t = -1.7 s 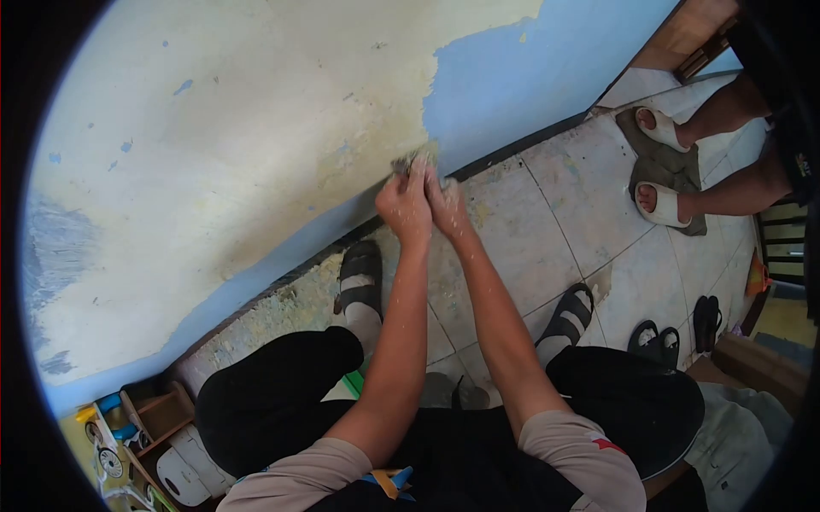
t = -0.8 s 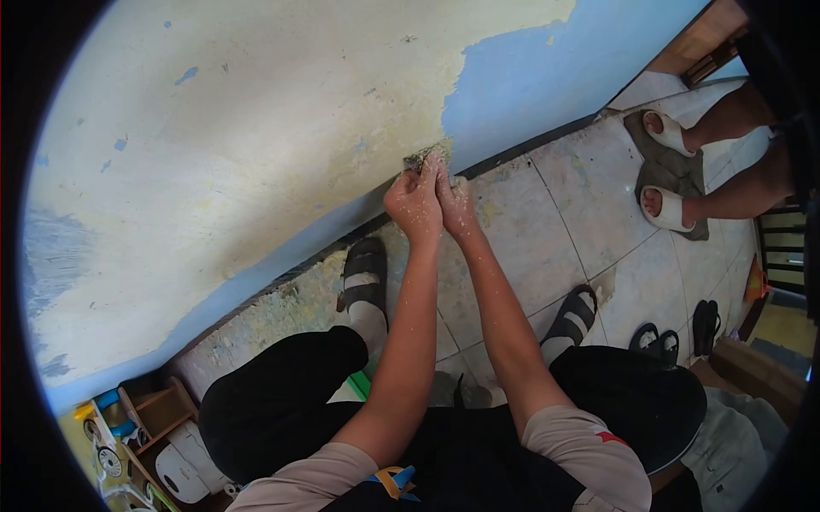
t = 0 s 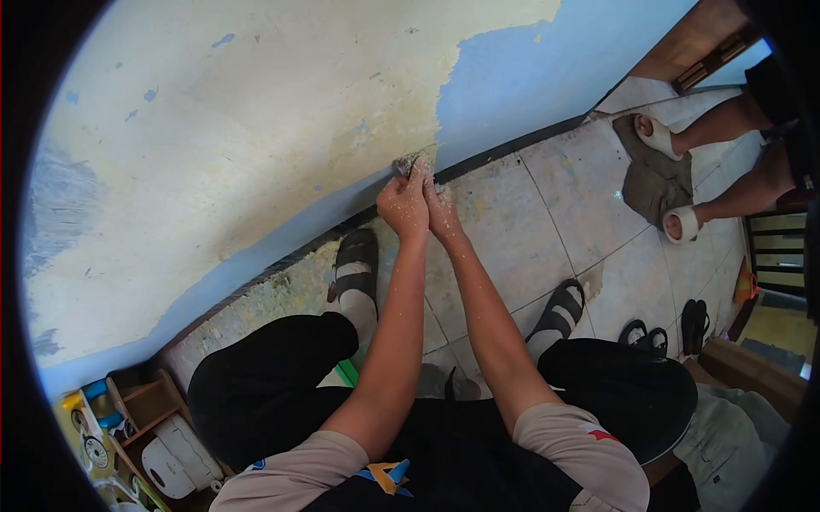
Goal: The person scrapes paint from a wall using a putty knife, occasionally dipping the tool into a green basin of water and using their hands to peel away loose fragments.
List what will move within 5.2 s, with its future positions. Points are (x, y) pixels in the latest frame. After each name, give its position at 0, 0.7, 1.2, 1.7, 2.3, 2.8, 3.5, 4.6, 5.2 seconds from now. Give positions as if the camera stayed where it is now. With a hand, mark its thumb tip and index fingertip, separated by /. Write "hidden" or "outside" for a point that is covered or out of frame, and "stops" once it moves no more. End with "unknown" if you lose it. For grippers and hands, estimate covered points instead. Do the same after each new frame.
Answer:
metal putty knife: (410, 166) (417, 165) (413, 166) (416, 164) (413, 163) (416, 157) (423, 201) (448, 231) (451, 232)
left hand: (419, 162)/(416, 188) (424, 159)/(423, 183) (422, 155)/(423, 182) (422, 157)/(425, 183) (422, 153)/(427, 172) (423, 163)/(424, 169) outside (309, 391)/(303, 381) (295, 386)/(294, 379)
right hand: (425, 171)/(420, 198) (428, 169)/(421, 195) (425, 175)/(421, 193) (430, 169)/(428, 200) (428, 168)/(426, 196) (430, 167)/(417, 195) (429, 206)/(423, 235) (448, 233)/(446, 258) (450, 233)/(449, 257)

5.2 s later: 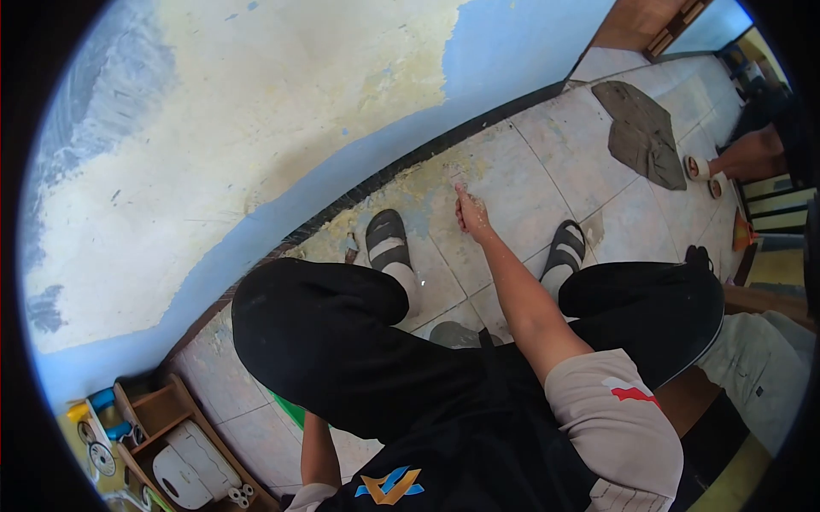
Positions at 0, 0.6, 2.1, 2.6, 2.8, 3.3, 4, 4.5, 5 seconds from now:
metal putty knife: (459, 183) (457, 186) (438, 197) (445, 213) (443, 217) (446, 206) (440, 142) (440, 120) (441, 118)
dark rag with orange patches: hidden hidden (424, 176) (404, 189) (422, 188) (409, 197) (435, 204) stops
left hand: (316, 356)/(314, 350) (272, 357)/(276, 353) (412, 167)/(440, 175) (378, 175)/(398, 178) (423, 175)/(428, 178) (421, 194)/(409, 182) (448, 146)/(453, 155) (441, 114)/(431, 141) (439, 113)/(432, 140)
right hand: (459, 184)/(459, 207) (457, 189)/(459, 212) (443, 235)/(454, 229) (460, 235)/(472, 238) (456, 234)/(469, 235) (455, 226)/(477, 234) (451, 156)/(450, 182) (450, 130)/(453, 156) (449, 130)/(454, 157)

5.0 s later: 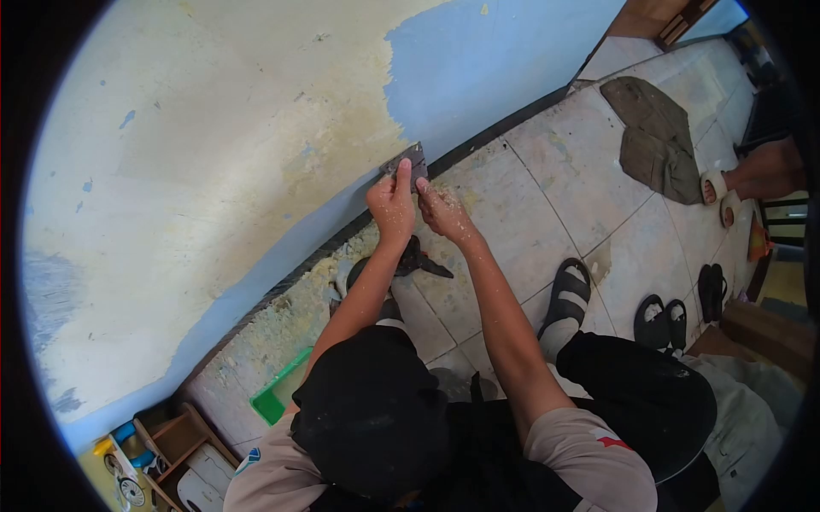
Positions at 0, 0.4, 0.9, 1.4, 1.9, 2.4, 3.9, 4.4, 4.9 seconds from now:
left hand: (405, 162)/(399, 197) (402, 159)/(398, 194) (405, 158)/(403, 192) (402, 156)/(403, 191) (409, 160)/(403, 194) (408, 161)/(411, 178) (408, 161)/(412, 180) (403, 159)/(408, 180) (401, 159)/(406, 177)
right hand: (421, 180)/(429, 211) (414, 180)/(419, 214) (420, 176)/(429, 211) (422, 177)/(430, 208) (422, 184)/(428, 213) (418, 181)/(415, 192) (421, 181)/(423, 208) stops

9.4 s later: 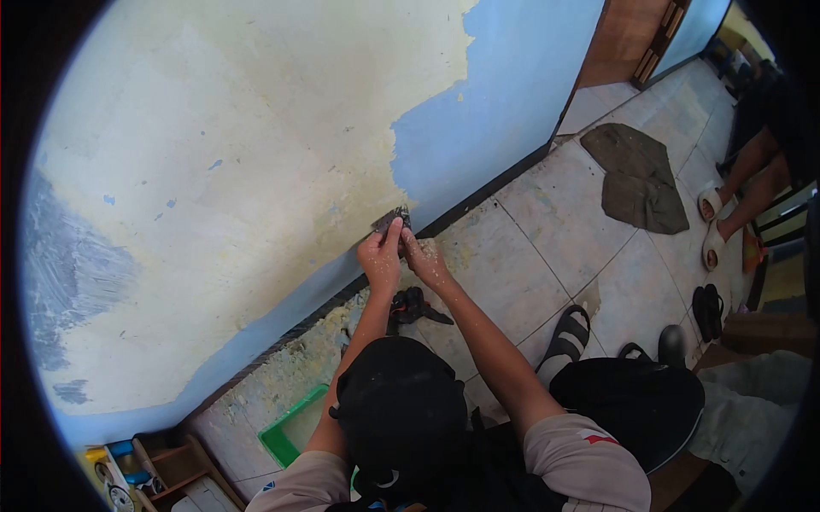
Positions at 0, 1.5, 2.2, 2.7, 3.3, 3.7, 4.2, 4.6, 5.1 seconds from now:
metal putty knife: (393, 224) (387, 199) (391, 205) (386, 204) (392, 211) (387, 197) (392, 206) (383, 187) (389, 203)
left hand: (397, 221)/(401, 230) (388, 198)/(394, 208) (394, 207)/(395, 223) (391, 206)/(395, 215) (395, 207)/(399, 220) (395, 197)/(398, 216) (394, 205)/(395, 227) (387, 189)/(392, 213) (395, 204)/(397, 226)
right hand: (406, 230)/(411, 262) (402, 215)/(406, 245) (404, 214)/(407, 250) (402, 216)/(406, 244) (406, 215)/(412, 253) (402, 211)/(407, 238) (404, 219)/(405, 255) (400, 198)/(398, 226) (403, 213)/(405, 245)

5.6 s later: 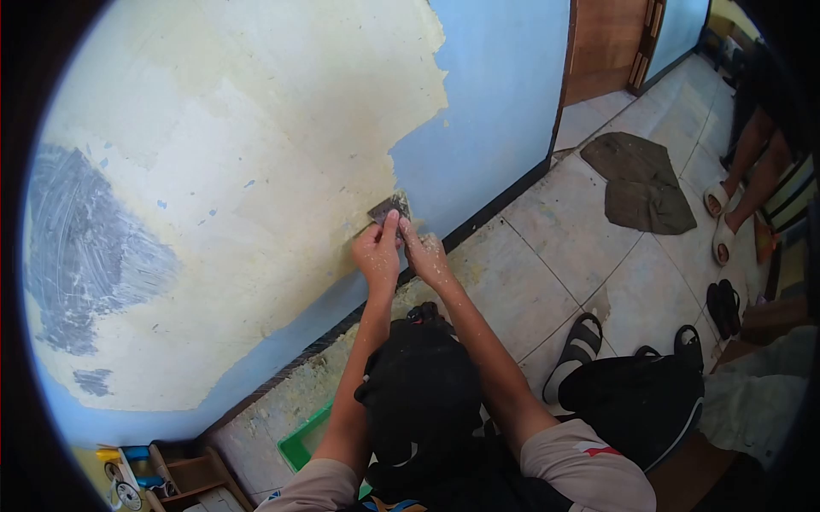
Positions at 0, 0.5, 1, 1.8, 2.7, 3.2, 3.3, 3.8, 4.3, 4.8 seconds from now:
metal putty knife: (391, 212) (391, 224) (384, 207) (390, 217) (387, 204) (383, 192) (384, 190) (382, 181) (382, 189) (374, 182)
left hand: (392, 213)/(398, 233) (393, 220)/(396, 242) (386, 210)/(391, 229) (393, 215)/(397, 235) (391, 207)/(389, 232) (386, 197)/(376, 217) (386, 195)/(375, 216) (387, 189)/(374, 212) (384, 197)/(371, 220) (382, 190)/(363, 206)
right hand: (403, 220)/(408, 256) (405, 229)/(412, 267) (401, 221)/(406, 252) (400, 227)/(405, 254) (400, 214)/(407, 257) (396, 206)/(394, 251) (397, 203)/(395, 248) (399, 199)/(394, 246) (397, 205)/(395, 253) (379, 203)/(357, 245)

